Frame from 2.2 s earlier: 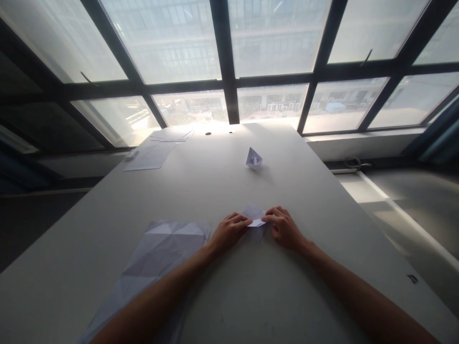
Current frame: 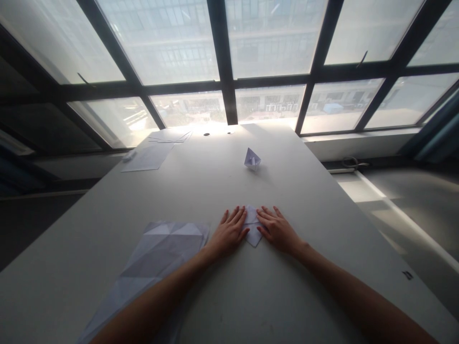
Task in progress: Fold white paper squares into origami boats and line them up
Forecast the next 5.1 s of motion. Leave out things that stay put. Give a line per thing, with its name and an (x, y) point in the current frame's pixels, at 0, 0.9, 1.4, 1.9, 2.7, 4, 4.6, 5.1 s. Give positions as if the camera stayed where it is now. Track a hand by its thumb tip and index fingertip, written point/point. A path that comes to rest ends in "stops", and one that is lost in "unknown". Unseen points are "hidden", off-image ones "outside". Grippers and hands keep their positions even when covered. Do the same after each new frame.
white folded paper boat: (252, 226) (253, 241) (256, 223) (255, 219) (253, 220) (248, 218) (248, 219) (251, 221)
left hand: (249, 230)/(249, 212) (250, 230)/(257, 228) (246, 224)/(254, 211) (249, 228)/(253, 215) (249, 236)/(255, 215) (244, 228)/(244, 210) (248, 229)/(247, 215) (246, 227)/(248, 220)
right hand: (259, 228)/(253, 216) (259, 233)/(259, 225) (261, 219)/(261, 212) (255, 223)/(258, 219) (257, 232)/(252, 216) (251, 237)/(253, 216) (256, 232)/(251, 219) (256, 227)/(251, 221)

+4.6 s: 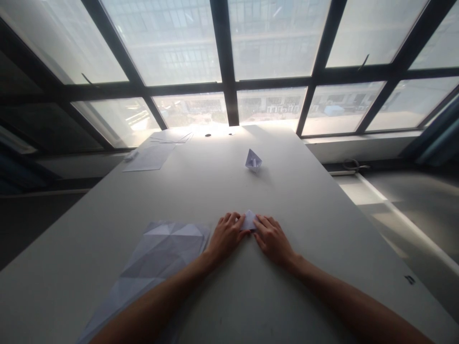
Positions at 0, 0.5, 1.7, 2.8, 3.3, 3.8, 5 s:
white folded paper boat: (249, 221) (251, 222) (253, 221) (252, 240) stops
left hand: (249, 231)/(247, 216) (246, 229)/(249, 221) (251, 230)/(247, 208) (253, 229)/(247, 240) (253, 229)/(248, 241) (252, 229)/(246, 241) (251, 225)/(244, 239)
right hand: (256, 233)/(252, 220) (256, 229)/(252, 222) (259, 226)/(257, 209) (254, 229)/(258, 238) (254, 228)/(260, 239) (255, 228)/(264, 239) (258, 225)/(266, 237)

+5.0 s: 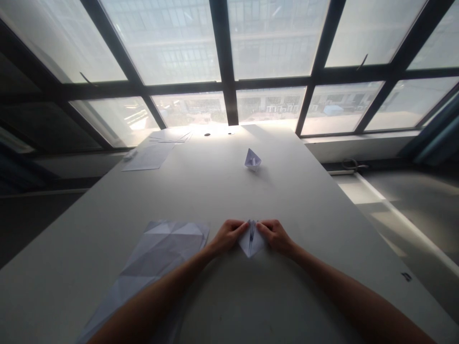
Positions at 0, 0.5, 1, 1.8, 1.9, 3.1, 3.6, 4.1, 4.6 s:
white folded paper boat: (251, 238) (252, 217) (248, 212) (249, 229) (248, 229) (248, 222) (243, 212) (240, 221) (246, 213)
left hand: (250, 224)/(244, 238) (232, 209)/(238, 208) (235, 211)/(238, 205) (251, 227)/(252, 226) (250, 227)/(251, 226) (250, 222)/(254, 224) (251, 224)/(254, 230) (230, 204)/(234, 205) (239, 210)/(240, 201)
right hand: (257, 224)/(266, 236) (272, 210)/(270, 222) (270, 211)/(265, 215) (251, 229)/(258, 240) (250, 230)/(256, 241) (248, 234)/(254, 243) (248, 230)/(251, 242) (250, 234)/(252, 244) (254, 229)/(254, 240)

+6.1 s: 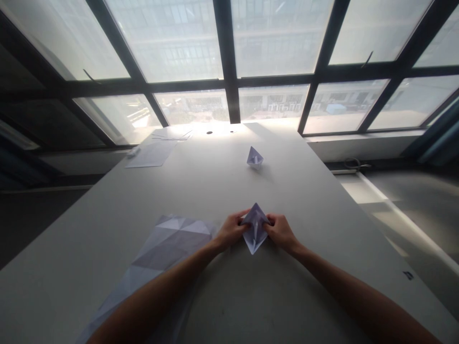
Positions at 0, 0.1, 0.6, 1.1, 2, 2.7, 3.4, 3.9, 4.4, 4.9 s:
white folded paper boat: (255, 228) (254, 228) (254, 229) (255, 229) (258, 226) (265, 221) (260, 224) (265, 221) stops
left hand: (256, 225)/(259, 212) (255, 225)/(259, 215) (252, 226)/(257, 223) (254, 228)/(256, 228) (253, 223)/(255, 212) (241, 213)/(242, 204) (252, 221)/(254, 216) (249, 224)/(262, 221) (250, 230)/(268, 220) (246, 227)/(262, 223)
right hand: (261, 223)/(260, 227) (261, 223)/(260, 226) (260, 224)/(259, 227) (264, 228)/(258, 217) (267, 225)/(262, 218) (268, 218)/(274, 226) (257, 220)/(259, 221) (269, 217)/(268, 222) (274, 226)/(271, 229) (273, 229)/(271, 231)

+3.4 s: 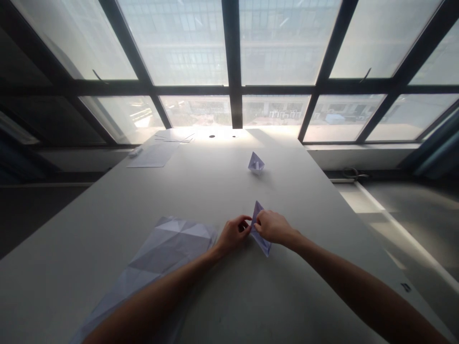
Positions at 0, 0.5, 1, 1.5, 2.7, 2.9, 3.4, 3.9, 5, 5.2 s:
white folded paper boat: (260, 229) (264, 227) (266, 229) (265, 229) (266, 216) (275, 183) (273, 164) stops
creased white paper sheet: (160, 269) (160, 269) (160, 269) (160, 269) (160, 269) (160, 269) (160, 269) (160, 269) (207, 267) (235, 260)
left hand: (251, 227)/(253, 222) (248, 230)/(261, 227) (249, 235)/(268, 226) (245, 233)/(261, 228) (243, 219)/(247, 209) (242, 219)/(247, 208) (242, 218)/(246, 208) (243, 212)/(248, 205) (207, 214)/(213, 210) (209, 217)/(214, 208)
right hand: (257, 225)/(258, 227) (269, 223)/(268, 228) (273, 232)/(270, 235) (272, 235)/(270, 237) (271, 212)/(275, 219) (277, 181)/(280, 185) (275, 163)/(276, 165) (288, 156)/(288, 164) (240, 228)/(241, 235) (264, 220)/(266, 225)

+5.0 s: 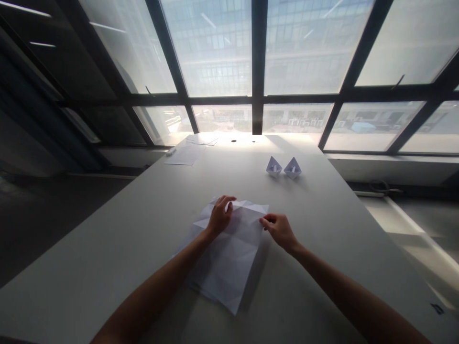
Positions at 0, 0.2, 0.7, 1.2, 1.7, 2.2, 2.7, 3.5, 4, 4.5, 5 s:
creased white paper sheet: (229, 250) (253, 248) (285, 239) (287, 238) (282, 243) (281, 229) stops
left hand: (232, 204)/(238, 202) (233, 207)/(237, 201) (254, 206)/(255, 192) (257, 192)/(262, 192) (286, 234)/(292, 220) (280, 223)/(280, 207) (278, 220)/(276, 205) stops
right hand: (261, 219)/(260, 225) (282, 215)/(284, 221) (306, 210)/(306, 200) (316, 225)/(313, 228) (290, 231)/(283, 215) (289, 220)/(290, 206) (297, 217)/(298, 205) (298, 218)/(300, 207) (293, 220)/(295, 208) unknown

